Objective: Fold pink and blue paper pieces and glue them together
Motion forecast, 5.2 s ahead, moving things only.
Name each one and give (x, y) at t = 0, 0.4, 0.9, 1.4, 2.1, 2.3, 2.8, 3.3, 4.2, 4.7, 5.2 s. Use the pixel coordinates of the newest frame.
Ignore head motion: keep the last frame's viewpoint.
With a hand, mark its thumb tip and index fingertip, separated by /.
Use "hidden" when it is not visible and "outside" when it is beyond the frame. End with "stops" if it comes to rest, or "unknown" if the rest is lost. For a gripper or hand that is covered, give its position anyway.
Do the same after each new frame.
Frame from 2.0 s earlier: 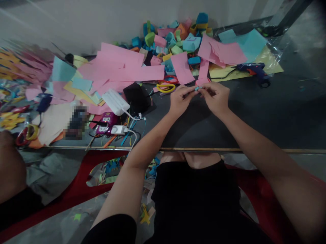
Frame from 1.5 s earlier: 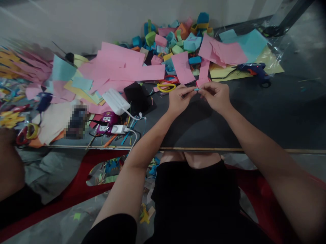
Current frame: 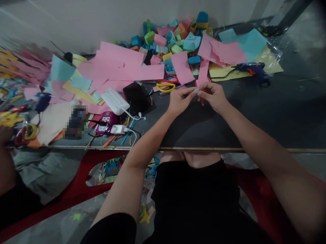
small folded blue paper piece: (197, 90) (196, 90) (198, 91) (198, 92) (198, 93) (198, 93) (198, 88) (187, 81) (189, 88) (196, 91) (194, 89)
small pink paper box: (202, 81) (202, 81) (202, 81) (202, 81) (202, 81) (202, 81) (202, 81) (203, 84) (199, 96) (201, 91) (203, 89)
small pink paper box: hidden hidden hidden hidden hidden hidden hidden (201, 89) (197, 100) (199, 96) (200, 94)
left hand: (198, 91)/(199, 90) (196, 90)/(199, 88) (199, 93)/(199, 91) (198, 94)/(200, 92) (198, 96)/(202, 93) (199, 94)/(201, 93) (197, 89)/(198, 88) (187, 81)/(187, 81) (189, 89)/(188, 88) (195, 93)/(194, 89) (194, 90)/(194, 87)
right hand: (196, 93)/(199, 92) (195, 93)/(195, 91) (195, 92)/(197, 89) (196, 93)/(197, 91) (198, 95)/(202, 92) (198, 93)/(202, 92) (198, 91)/(200, 89) (203, 89)/(204, 83) (198, 100)/(198, 93) (198, 98)/(198, 89) (199, 92)/(202, 85)

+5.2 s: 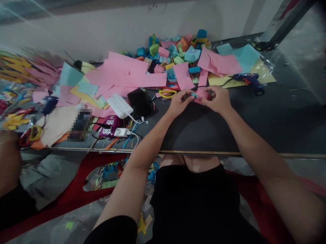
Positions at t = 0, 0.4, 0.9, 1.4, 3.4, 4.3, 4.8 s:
small folded blue paper piece: (194, 96) (196, 97) (200, 102) (194, 94) (192, 95) (192, 92) (193, 92)
small pink paper box: (203, 96) (202, 93) (213, 84) (204, 92) (204, 104) stops
small pink paper box: (200, 101) (200, 101) (193, 99) stops
dark blue hot glue gun: (250, 80) (250, 80) (250, 80) (250, 80) hidden (234, 72) (223, 78)
left hand: (194, 96)/(194, 94) (196, 98)/(196, 95) (199, 104)/(200, 99) (194, 96)/(194, 91) (192, 95)/(192, 93) (189, 91)/(191, 91) (192, 92)/(192, 91)
right hand: (198, 99)/(201, 92) (201, 94)/(203, 92) (217, 75)/(208, 86) (208, 81)/(196, 94) unknown

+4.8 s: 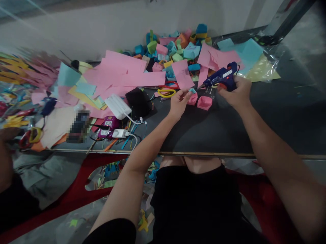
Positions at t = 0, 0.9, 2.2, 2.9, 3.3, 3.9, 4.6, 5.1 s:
small folded blue paper piece: (193, 91) (192, 90) (190, 89) (204, 102) hidden hidden hidden hidden
dark blue hot glue gun: (224, 75) (222, 77) (239, 81) (243, 84) stops
left hand: (192, 91)/(191, 90) (192, 90)/(191, 90) (189, 89)/(189, 89) (208, 97)/(205, 100) (208, 98)/(205, 102) (205, 100)/(205, 101) (205, 101)/(205, 103) (197, 107)/(204, 104)
right hand: (218, 88)/(223, 87) (215, 89)/(217, 83) (222, 85)/(225, 78) (218, 84)/(216, 78) (219, 85)/(218, 77) (218, 87)/(215, 82) (217, 90)/(212, 82) (218, 90)/(213, 84)

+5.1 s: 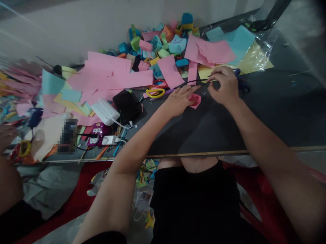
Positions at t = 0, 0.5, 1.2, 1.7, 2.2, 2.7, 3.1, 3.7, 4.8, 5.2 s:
dark blue hot glue gun: (237, 76) (237, 76) (237, 76) (237, 76) (237, 76) (237, 76) (237, 76) (237, 76) (232, 56) (223, 61)
left hand: (189, 105)/(196, 101) (192, 101)/(194, 97) (190, 101)/(192, 99) (190, 101)/(192, 100) (188, 100)/(193, 99) (188, 100)/(192, 100) (190, 100)/(192, 101) (184, 95)/(195, 88) (193, 101)/(190, 97) (195, 98)/(191, 97)
right hand: (209, 85)/(203, 80) (205, 87)/(200, 82) (192, 111)/(187, 87) (192, 109)/(187, 89) (192, 108)/(186, 89) (192, 108)/(187, 88) (192, 109)/(186, 88) (194, 109)/(188, 88) (228, 74)/(234, 71) (217, 72)/(227, 74)

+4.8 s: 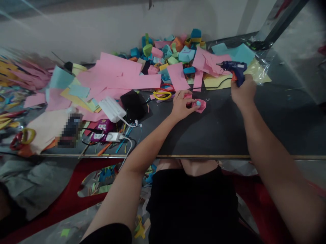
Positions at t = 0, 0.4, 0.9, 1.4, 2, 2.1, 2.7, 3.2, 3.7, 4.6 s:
dark blue hot glue gun: (235, 68) (227, 72) (221, 77) (219, 79) (218, 79) (218, 79) (219, 78) (238, 73) (238, 86) (238, 86)
left hand: (197, 105)/(194, 102) (199, 104)/(195, 102) (196, 100)/(194, 98) (195, 101)/(193, 98) (196, 101)/(194, 99) (196, 101)/(194, 99) (195, 101)/(194, 98) (195, 99)/(193, 97) (195, 99)/(194, 95) (198, 99)/(197, 95)
right hand: (230, 84)/(236, 82) (221, 81)/(230, 84) (216, 87)/(219, 73) (214, 89)/(217, 73) (214, 88)/(217, 77) (214, 88)/(217, 78) (216, 88)/(218, 79) (232, 88)/(247, 72) (206, 95)/(209, 83) (196, 105)/(197, 99)

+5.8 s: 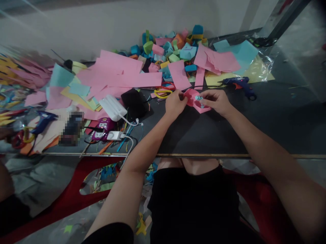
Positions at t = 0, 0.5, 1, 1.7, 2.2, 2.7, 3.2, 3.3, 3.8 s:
small pink paper box: (191, 97) (195, 97) (197, 95) (197, 94) (198, 94) (201, 94) stops
left hand: (184, 97)/(182, 97) (192, 95)/(193, 90) (195, 98)/(196, 91) unknown
right hand: (197, 103)/(198, 99) (198, 101)/(199, 99) (199, 99)/(198, 96) (199, 100)/(198, 96) (198, 100)/(198, 98) (201, 97)/(200, 98) (204, 93)/(203, 90) (204, 93)/(202, 92) (203, 94)/(202, 94)

